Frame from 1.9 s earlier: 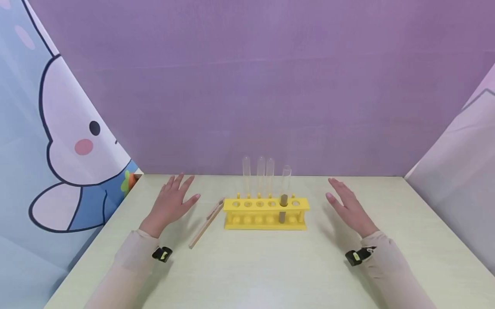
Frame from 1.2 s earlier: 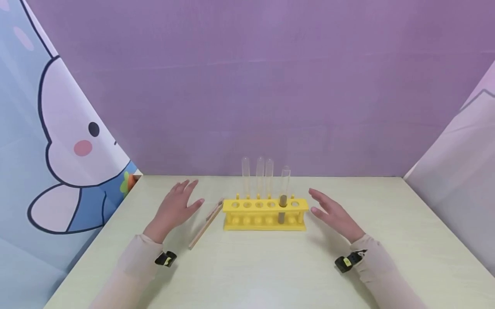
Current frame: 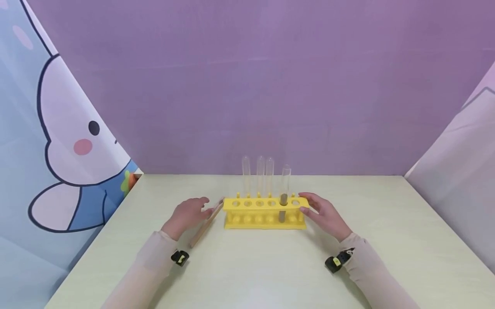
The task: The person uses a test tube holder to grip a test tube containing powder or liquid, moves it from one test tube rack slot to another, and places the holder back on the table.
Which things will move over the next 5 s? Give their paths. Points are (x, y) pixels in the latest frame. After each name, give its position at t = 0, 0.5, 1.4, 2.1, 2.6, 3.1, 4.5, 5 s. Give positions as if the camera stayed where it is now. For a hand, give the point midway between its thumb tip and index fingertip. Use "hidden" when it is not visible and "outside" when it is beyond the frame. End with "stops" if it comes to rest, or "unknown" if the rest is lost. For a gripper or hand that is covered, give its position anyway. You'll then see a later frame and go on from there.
wooden test tube holder: (208, 221) (210, 219) (213, 214) (214, 213) (212, 213) (211, 207) (210, 195) (213, 191)
left hand: (209, 207) (209, 214) (211, 220) (210, 220) (209, 219) (205, 214) (204, 200) (208, 195)

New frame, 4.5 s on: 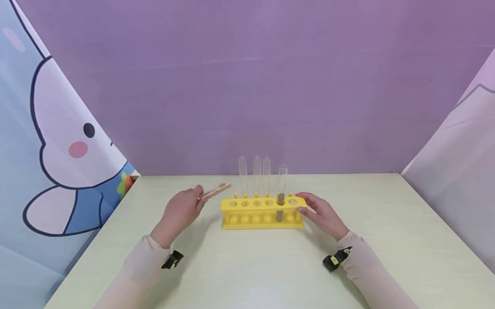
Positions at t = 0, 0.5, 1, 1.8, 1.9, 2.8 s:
wooden test tube holder: (207, 196) (210, 192) (213, 189) (230, 186) (232, 185) (242, 178)
left hand: (202, 201) (205, 196) (209, 194) (224, 193) (226, 192) (235, 186)

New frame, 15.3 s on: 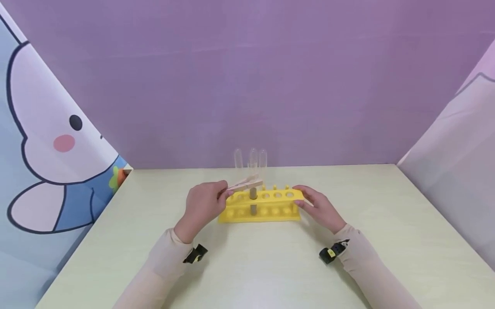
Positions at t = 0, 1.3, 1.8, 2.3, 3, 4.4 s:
wooden test tube holder: (235, 188) (234, 173) (233, 168) (233, 164) (213, 167) (197, 194)
left hand: (225, 196) (223, 183) (224, 177) (223, 174) (206, 177) (193, 200)

